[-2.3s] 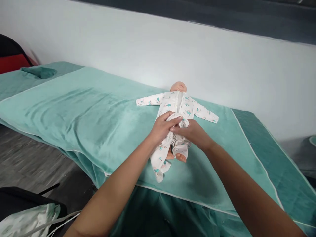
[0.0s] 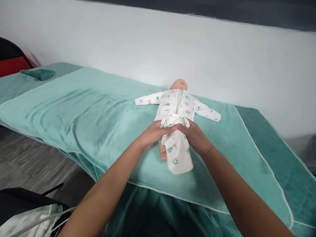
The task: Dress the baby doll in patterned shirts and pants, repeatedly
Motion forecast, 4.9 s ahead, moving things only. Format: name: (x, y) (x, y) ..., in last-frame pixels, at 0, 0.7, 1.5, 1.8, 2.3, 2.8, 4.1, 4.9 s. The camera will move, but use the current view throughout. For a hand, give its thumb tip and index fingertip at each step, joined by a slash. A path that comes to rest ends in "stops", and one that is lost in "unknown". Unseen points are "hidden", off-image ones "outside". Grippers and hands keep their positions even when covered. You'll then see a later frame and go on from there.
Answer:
white patterned baby pants: (176, 143) (177, 167) (166, 155) (164, 145) (165, 143) (165, 143) (165, 139) (169, 145)
left hand: (178, 127)/(177, 126) (166, 165)/(166, 165) (153, 135)/(153, 136) (155, 121)/(156, 122) (154, 125)/(150, 128) (155, 129)/(154, 136) (153, 137)/(153, 138) (172, 112)/(171, 114)
right hand: (174, 123)/(172, 122) (173, 144)/(172, 148) (166, 138)/(167, 140) (169, 136)/(170, 137) (172, 130)/(171, 131) (171, 134)/(174, 133) (170, 137)/(173, 139) (185, 116)/(186, 122)

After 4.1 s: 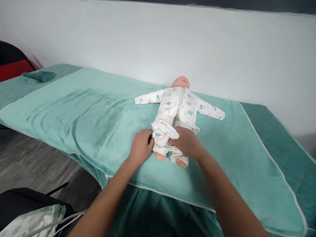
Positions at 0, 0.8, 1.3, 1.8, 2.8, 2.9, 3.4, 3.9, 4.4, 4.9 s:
white patterned baby pants: (165, 140) (170, 146) (170, 146) (170, 146) (172, 136) (171, 135) (171, 137) (172, 141) (171, 139) (173, 137)
white patterned baby shirt: (179, 105) (181, 101) (180, 107) (181, 99) stops
left hand: (153, 137)/(154, 138) (173, 111)/(171, 114) (137, 111)/(135, 111) (158, 126)/(159, 128) (163, 107)/(161, 108) (162, 104)/(160, 105) (164, 109)/(160, 111) (163, 116)/(162, 113) (164, 113)/(161, 112) (163, 107)/(159, 108)
right hand: (171, 137)/(174, 140) (186, 115)/(188, 121) (217, 130)/(220, 139) (190, 140)/(191, 136) (195, 118)/(198, 123) (193, 114)/(197, 120) (185, 123)/(183, 120) (183, 122)/(182, 115) (182, 121)/(182, 113) (186, 116)/(184, 113)

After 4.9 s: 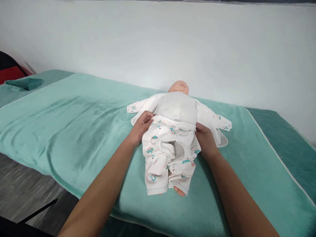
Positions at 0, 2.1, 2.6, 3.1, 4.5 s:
white patterned baby pants: (170, 153) (173, 148) (173, 148) (173, 147) (173, 144)
right hand: (186, 129)/(184, 125) (188, 115)/(192, 115) unknown

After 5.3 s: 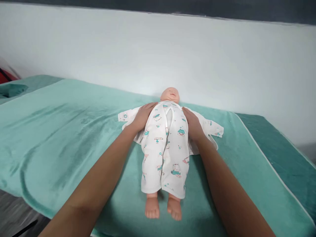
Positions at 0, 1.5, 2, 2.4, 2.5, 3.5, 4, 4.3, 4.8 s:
right hand: (180, 117)/(176, 111) (176, 119)/(174, 123) unknown

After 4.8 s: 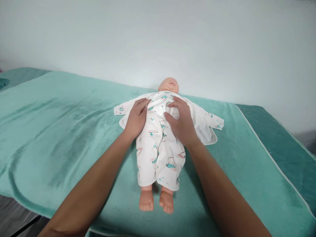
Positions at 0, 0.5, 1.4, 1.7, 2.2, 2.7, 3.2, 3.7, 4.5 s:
white patterned baby pants: (161, 142) (166, 151) (166, 151) (166, 151) (166, 151) (166, 151) (166, 151) (166, 151) (161, 146)
white patterned baby shirt: (168, 112) (166, 115) (170, 116) (169, 116) (169, 118) stops
left hand: (147, 107)/(152, 101) (147, 141)/(152, 137) (156, 138)/(158, 131) (147, 138)/(146, 144) (127, 126)/(130, 123) (124, 124)/(124, 120) (125, 124)/(123, 124) (125, 120)/(122, 119) (140, 184)/(144, 182)
right hand: (167, 113)/(167, 107) (187, 138)/(180, 131) (186, 147)/(184, 154) (187, 148)/(180, 151) (206, 137)/(204, 136) (207, 113)/(208, 115) (187, 139)/(188, 138) (189, 138)/(191, 150) (164, 182)/(161, 187)

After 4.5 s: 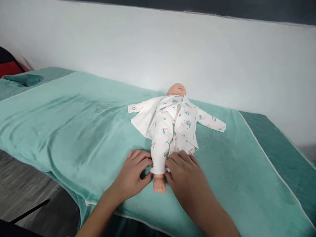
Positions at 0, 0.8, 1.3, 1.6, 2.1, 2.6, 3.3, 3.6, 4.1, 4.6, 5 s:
white patterned baby pants: (170, 137) (170, 143) (173, 141) (174, 140) (173, 145) (174, 148) stops
left hand: (149, 169)/(153, 167) (144, 171)/(148, 171) (172, 179)/(181, 173) (181, 179)/(183, 175) (174, 187)/(179, 187) (160, 190)/(168, 186) (143, 121)/(138, 115) (146, 110)/(144, 113) (172, 128)/(174, 128) (169, 95)/(170, 96) (177, 96)/(177, 97)
right hand: (170, 168)/(168, 171) (188, 181)/(188, 172) (189, 183)/(188, 185) (189, 180)/(188, 182) (191, 191)/(189, 191) (195, 183)/(193, 191) (190, 103)/(192, 106) (180, 100)/(184, 105) (178, 102)/(174, 98) (179, 99)/(184, 102) (184, 98)/(184, 100)

